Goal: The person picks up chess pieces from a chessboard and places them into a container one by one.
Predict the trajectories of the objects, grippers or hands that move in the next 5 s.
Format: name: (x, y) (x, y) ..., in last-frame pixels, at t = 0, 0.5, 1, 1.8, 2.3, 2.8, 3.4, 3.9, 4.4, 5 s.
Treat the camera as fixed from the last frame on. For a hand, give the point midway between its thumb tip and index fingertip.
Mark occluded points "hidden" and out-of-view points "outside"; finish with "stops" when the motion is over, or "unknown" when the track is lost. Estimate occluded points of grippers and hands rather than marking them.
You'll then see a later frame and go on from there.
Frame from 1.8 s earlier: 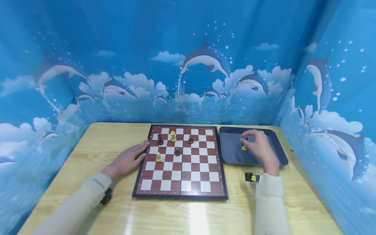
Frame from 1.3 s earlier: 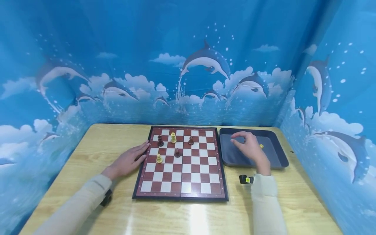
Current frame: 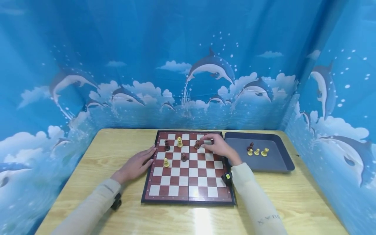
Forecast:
dark brown chess pawn: (197, 145) (197, 145) (196, 146) (203, 142) (219, 141) (230, 139) (248, 140) (255, 142) (259, 144) (260, 147)
right hand: (200, 143) (195, 143) (194, 143) (201, 140) (216, 140) (229, 139) (248, 136) (256, 138) (258, 141) (262, 143)

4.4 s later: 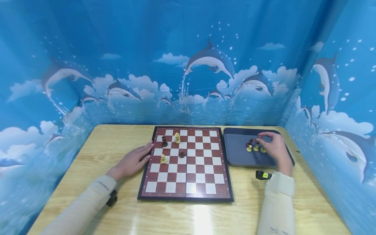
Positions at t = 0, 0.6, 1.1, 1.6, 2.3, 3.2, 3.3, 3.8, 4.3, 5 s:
dark brown chess pawn: (258, 140) (259, 142) (257, 140) (245, 138) stops
dark brown chess piece: (182, 153) (182, 153) (182, 153) (182, 153) (182, 153) (182, 153) (182, 153) (182, 153) (181, 154) (192, 146)
right hand: (258, 137) (261, 139) (261, 138) (258, 134) (232, 134) (192, 145) (188, 147) (181, 152) (178, 154) (190, 145)

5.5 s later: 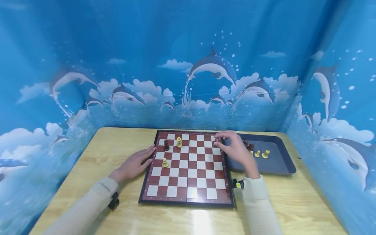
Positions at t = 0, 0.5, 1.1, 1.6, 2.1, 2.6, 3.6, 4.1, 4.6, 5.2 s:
dark brown chess piece: (216, 142) (234, 142) (244, 143) (249, 147) (229, 150) stops
right hand: (214, 141) (232, 139) (241, 139) (247, 142) (249, 144) (251, 141) (230, 140) (204, 143) (183, 139) (177, 142)

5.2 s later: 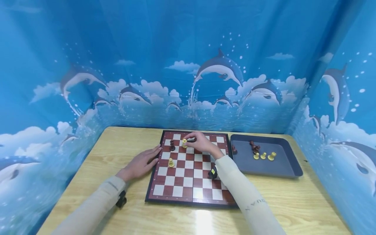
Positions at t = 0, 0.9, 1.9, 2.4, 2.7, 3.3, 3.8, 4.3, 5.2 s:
tall cream chess queen: (184, 144) (200, 146) (220, 145) (229, 143) (237, 142) (252, 142) (260, 145) (265, 149) (265, 172)
right hand: (183, 142) (198, 144) (220, 143) (228, 142) (236, 139) (252, 138) (260, 142) (265, 145) (270, 143)

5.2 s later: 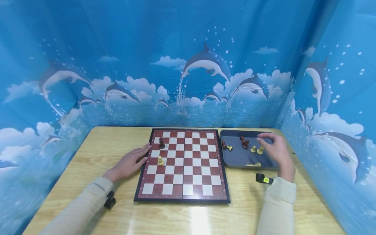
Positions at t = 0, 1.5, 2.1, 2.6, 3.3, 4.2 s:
right hand: (258, 137) (223, 136) (190, 150) (168, 158) (158, 158) (160, 154)

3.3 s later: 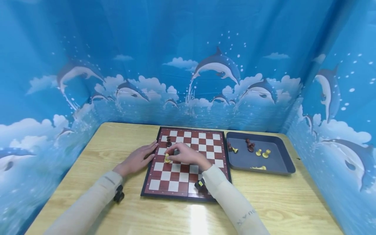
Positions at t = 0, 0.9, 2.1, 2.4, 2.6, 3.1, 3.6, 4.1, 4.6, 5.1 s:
cream chess bishop: (167, 158) (170, 153) (195, 145) (203, 143) (210, 140) (228, 138) (249, 139) (256, 142) (255, 151) (255, 151)
right hand: (165, 156) (168, 152) (192, 144) (201, 141) (208, 139) (227, 136) (249, 136) (257, 138) (260, 140) (263, 137)

